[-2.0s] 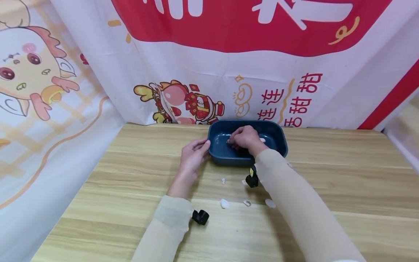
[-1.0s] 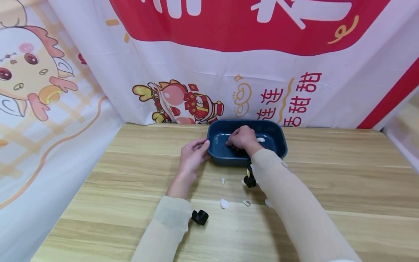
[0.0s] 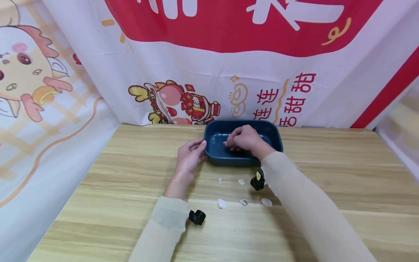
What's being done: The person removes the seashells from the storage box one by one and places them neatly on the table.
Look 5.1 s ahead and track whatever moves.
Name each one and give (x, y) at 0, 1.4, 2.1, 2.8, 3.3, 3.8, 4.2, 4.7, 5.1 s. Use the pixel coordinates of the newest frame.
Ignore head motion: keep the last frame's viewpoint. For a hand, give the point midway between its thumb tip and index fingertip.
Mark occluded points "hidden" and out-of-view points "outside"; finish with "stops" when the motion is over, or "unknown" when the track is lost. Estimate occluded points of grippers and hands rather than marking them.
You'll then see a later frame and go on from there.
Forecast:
small grey-beige seashell: (225, 143) (228, 182) (224, 217) (219, 224) (219, 226) stops
right hand: (224, 142) (227, 179) (222, 216) (217, 224) (217, 225) (217, 227) (217, 227) (235, 193) (256, 173)

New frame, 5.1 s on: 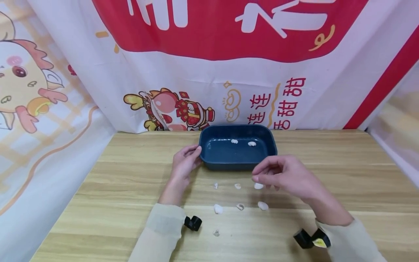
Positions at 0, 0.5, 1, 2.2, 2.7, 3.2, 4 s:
white fan-shaped seashell: (252, 143) (252, 143) hidden hidden (241, 144) stops
right hand: (250, 176) (246, 148) (242, 135) (242, 141) (240, 145) stops

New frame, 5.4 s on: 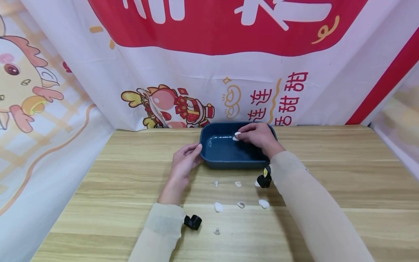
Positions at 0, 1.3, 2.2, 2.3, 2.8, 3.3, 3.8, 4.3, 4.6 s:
white fan-shaped seashell: (238, 134) (247, 152) (246, 200) (245, 207) (244, 223) (244, 225) stops
right hand: (235, 134) (242, 150) (241, 201) (240, 207) (239, 225) stops

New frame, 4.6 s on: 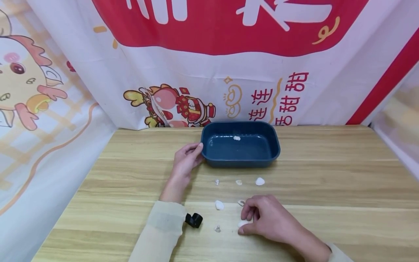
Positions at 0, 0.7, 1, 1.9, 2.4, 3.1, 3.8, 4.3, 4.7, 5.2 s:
right hand: (237, 225) (253, 194) (257, 187) (245, 142) (241, 139) (239, 138) (237, 137) (235, 140) stops

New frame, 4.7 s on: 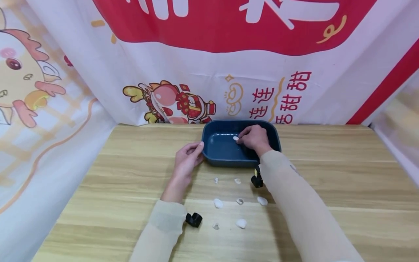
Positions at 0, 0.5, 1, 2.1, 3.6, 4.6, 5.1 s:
white ridged seashell: (236, 138) (235, 138) (236, 139) (239, 143) (260, 182) (266, 220) (266, 222)
right hand: (236, 139) (233, 137) (234, 137) (237, 141) (255, 179) (261, 217) (261, 218)

